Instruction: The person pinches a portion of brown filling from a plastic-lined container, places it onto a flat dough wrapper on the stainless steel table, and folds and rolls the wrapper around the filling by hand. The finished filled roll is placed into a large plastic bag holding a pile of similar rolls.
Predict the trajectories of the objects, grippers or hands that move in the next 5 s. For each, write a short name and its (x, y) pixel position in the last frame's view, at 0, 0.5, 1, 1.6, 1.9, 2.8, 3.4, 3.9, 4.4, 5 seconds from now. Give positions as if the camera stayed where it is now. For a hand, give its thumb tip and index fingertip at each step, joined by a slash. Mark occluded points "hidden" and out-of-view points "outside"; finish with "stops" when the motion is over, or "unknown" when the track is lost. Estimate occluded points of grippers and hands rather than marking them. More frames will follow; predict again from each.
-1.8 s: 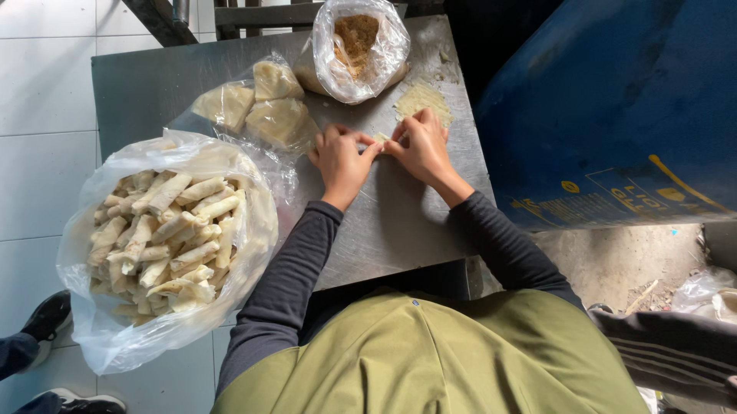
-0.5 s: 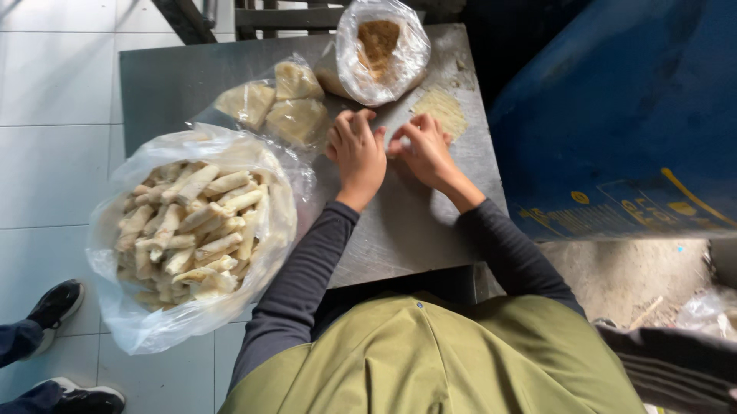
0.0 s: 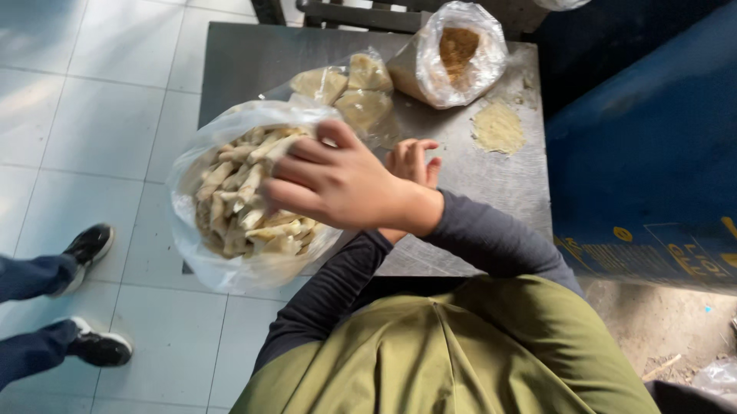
dough wrapper: (499, 127) (499, 127) (491, 129) (459, 166) stops
clear plastic spoon: (436, 65) (436, 65) (436, 65) (436, 65) (444, 74) (457, 58) (486, 138) (469, 177) (516, 97) (457, 96)
left hand: (433, 159)/(428, 143) (459, 171)/(460, 155) (487, 134)/(482, 127) (443, 153)/(440, 154) (449, 166)/(439, 153) (439, 162)/(440, 151) (439, 168)/(437, 155) (444, 164)/(441, 154) (448, 167)/(451, 156) (455, 182)/(454, 175)
right hand: (290, 198)/(288, 183) (491, 92)/(491, 84) (492, 146)/(494, 140) (455, 159)/(465, 144) (450, 98)/(453, 78) (481, 36)/(480, 38) (532, 131)/(521, 131) (491, 191)/(488, 184) (550, 116)/(540, 107) (478, 177)/(488, 171)

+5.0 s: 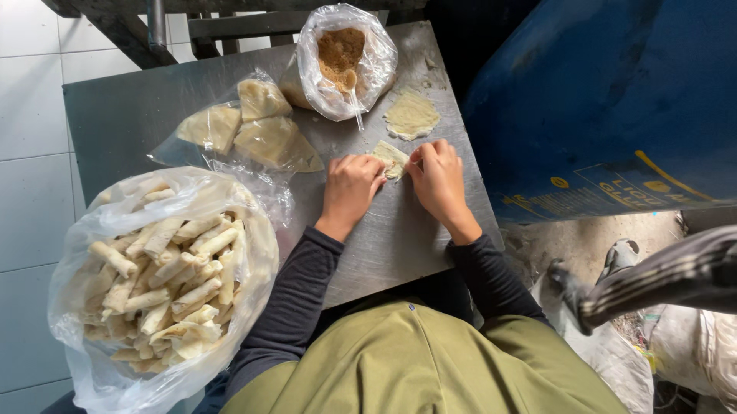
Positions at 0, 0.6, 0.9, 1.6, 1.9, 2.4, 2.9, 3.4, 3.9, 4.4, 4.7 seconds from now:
dough wrapper: (390, 160) (387, 159) (384, 156) (382, 152) (382, 147) (380, 148) (377, 145) (219, 247) (163, 308) stops
left hand: (386, 178)/(383, 171) (377, 173)/(380, 171) (376, 172)/(381, 169) (382, 156)/(377, 150) (380, 148)/(373, 148) (380, 152)/(374, 151) (369, 128)/(350, 118) (360, 154)/(349, 154) (384, 152)/(379, 138) (399, 118)/(400, 111) (376, 131)/(382, 127)
right hand: (409, 165)/(416, 157) (399, 170)/(403, 149) (397, 173)/(391, 159) (383, 157)/(389, 151) (386, 148)/(393, 143) (385, 148)/(390, 143) (376, 136)/(382, 128) (249, 230)/(234, 225) (377, 123)/(378, 110) (423, 93)/(427, 92) (409, 118)/(410, 115)

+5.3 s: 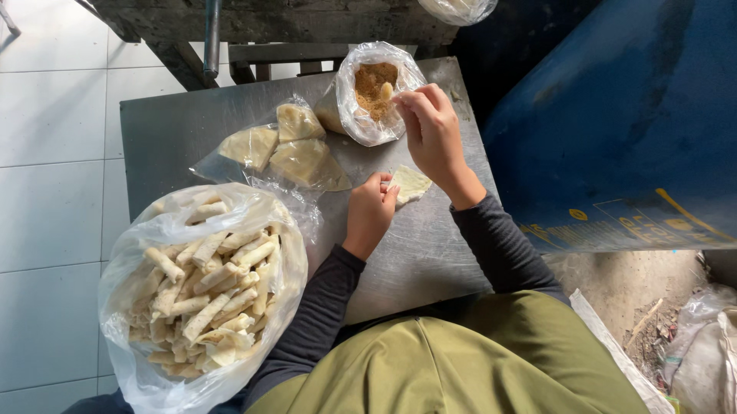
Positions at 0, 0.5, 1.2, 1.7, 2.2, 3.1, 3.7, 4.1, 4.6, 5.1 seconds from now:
dough wrapper: (409, 184) (407, 185) (404, 185) (405, 186) (408, 186) (400, 179) (399, 174) (400, 172) stops
clear plastic spoon: (390, 95) (393, 97) (415, 180) (425, 189) (391, 99) hidden hidden hidden hidden hidden
left hand: (397, 186)/(390, 178) (392, 187)/(386, 173) (386, 183)/(380, 171) (383, 181)/(385, 171) (397, 190)/(394, 176) (401, 194)/(397, 188) (395, 176)/(398, 173) (396, 180)/(399, 178) (398, 176)/(392, 173) (395, 170)/(390, 171)
right hand: (398, 109)/(395, 105) (434, 97)/(418, 95) (446, 181)/(436, 178) (460, 196)/(451, 191) (410, 114)/(417, 91) (409, 198)/(405, 188) (402, 178)/(402, 174) (409, 180)/(409, 176) (398, 177)/(407, 168) (399, 168)/(404, 161)

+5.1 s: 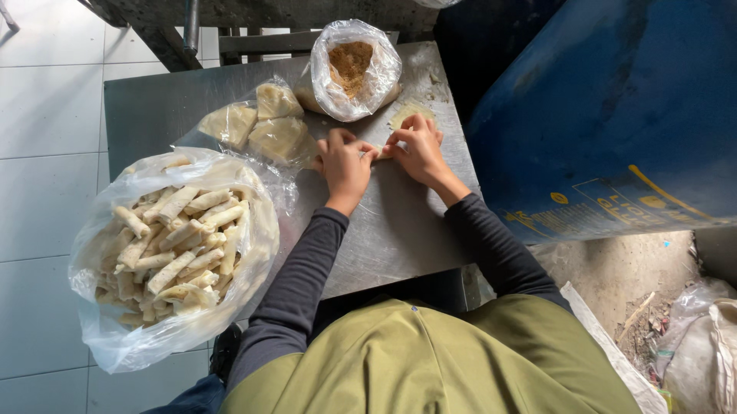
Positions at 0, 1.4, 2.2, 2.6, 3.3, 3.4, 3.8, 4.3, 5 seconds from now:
dough wrapper: (380, 152) (176, 216) hidden hidden hidden hidden hidden hidden hidden
dough wrapper: hidden hidden hidden (421, 117) (366, 167) (365, 169) stops
dough wrapper: (411, 113) (411, 113) (411, 115) (456, 104) (419, 151) stops
clear plastic spoon: hidden hidden hidden hidden hidden hidden hidden (350, 92) (347, 63)
left hand: (377, 154)/(372, 154) (366, 153)/(356, 140) (403, 117)/(393, 111) (407, 108)/(402, 103) (355, 170)/(352, 168) stops
right hand: (381, 151)/(386, 145) (199, 217)/(179, 202) (412, 119)/(414, 117) (463, 91)/(459, 90) (370, 186)/(370, 175) (373, 177)/(373, 173) (396, 142)/(398, 132) (346, 106)/(340, 81) (340, 52)/(335, 43)

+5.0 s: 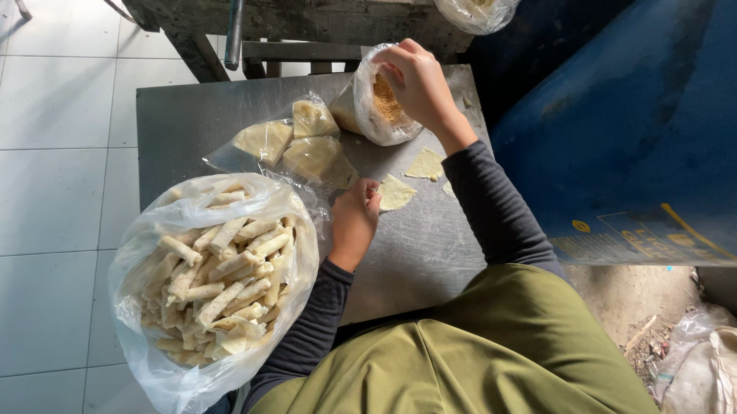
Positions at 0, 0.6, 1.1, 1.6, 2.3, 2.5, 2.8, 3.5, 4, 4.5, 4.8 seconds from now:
dough wrapper: (395, 193) (392, 194) (391, 192) (393, 191) (394, 191) (394, 192) (391, 191) (384, 188) (383, 182) (382, 178) (380, 176)
clear plastic spoon: (382, 83) (381, 82) (413, 90) (402, 191) (416, 98) (386, 105) stops
left hand: (380, 194)/(375, 186) (378, 196)/(371, 186) (376, 196)/(370, 185) (375, 194)/(369, 184) (387, 197)/(381, 192) (387, 200)/(383, 195) (389, 210)/(387, 201) (382, 187)/(381, 185) (384, 188)/(380, 186) (383, 187)/(379, 185) (377, 173)/(367, 166)
right hand: (379, 73)/(375, 64) (378, 70)/(377, 66) (451, 72)/(442, 75) (435, 182)/(428, 179) (444, 132)/(441, 117) (419, 145)/(430, 127) (407, 195)/(412, 189) (388, 191)/(395, 183) (390, 186)/(395, 184) (393, 183)/(395, 180) (384, 174)/(391, 165)

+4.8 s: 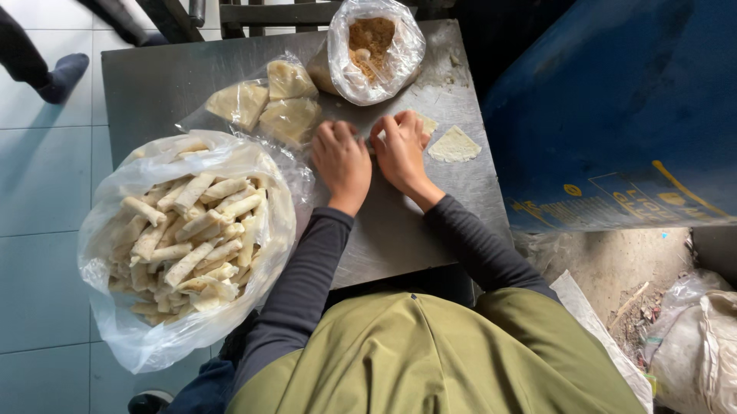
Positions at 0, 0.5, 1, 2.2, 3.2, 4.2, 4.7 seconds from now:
dough wrapper: (368, 144) (372, 129) (197, 256) (212, 275) stops
dough wrapper: (426, 124) (426, 124) (426, 124) (389, 151) stops
clear plastic spoon: (367, 62) (367, 62) (367, 62) (365, 51) (399, 149) (375, 59) (375, 59)
left hand: (362, 137)/(351, 131) (353, 134)/(350, 122) (373, 150)/(369, 141) (376, 156)/(369, 147) (368, 155)/(365, 145) (383, 159)/(383, 155) (378, 163)/(379, 165)
right hand: (370, 140)/(377, 129) (369, 128)/(367, 124) (187, 279)/(168, 262) (371, 39)/(372, 37) (431, 143)/(425, 142) (406, 143)/(412, 133) (405, 152)/(411, 143)

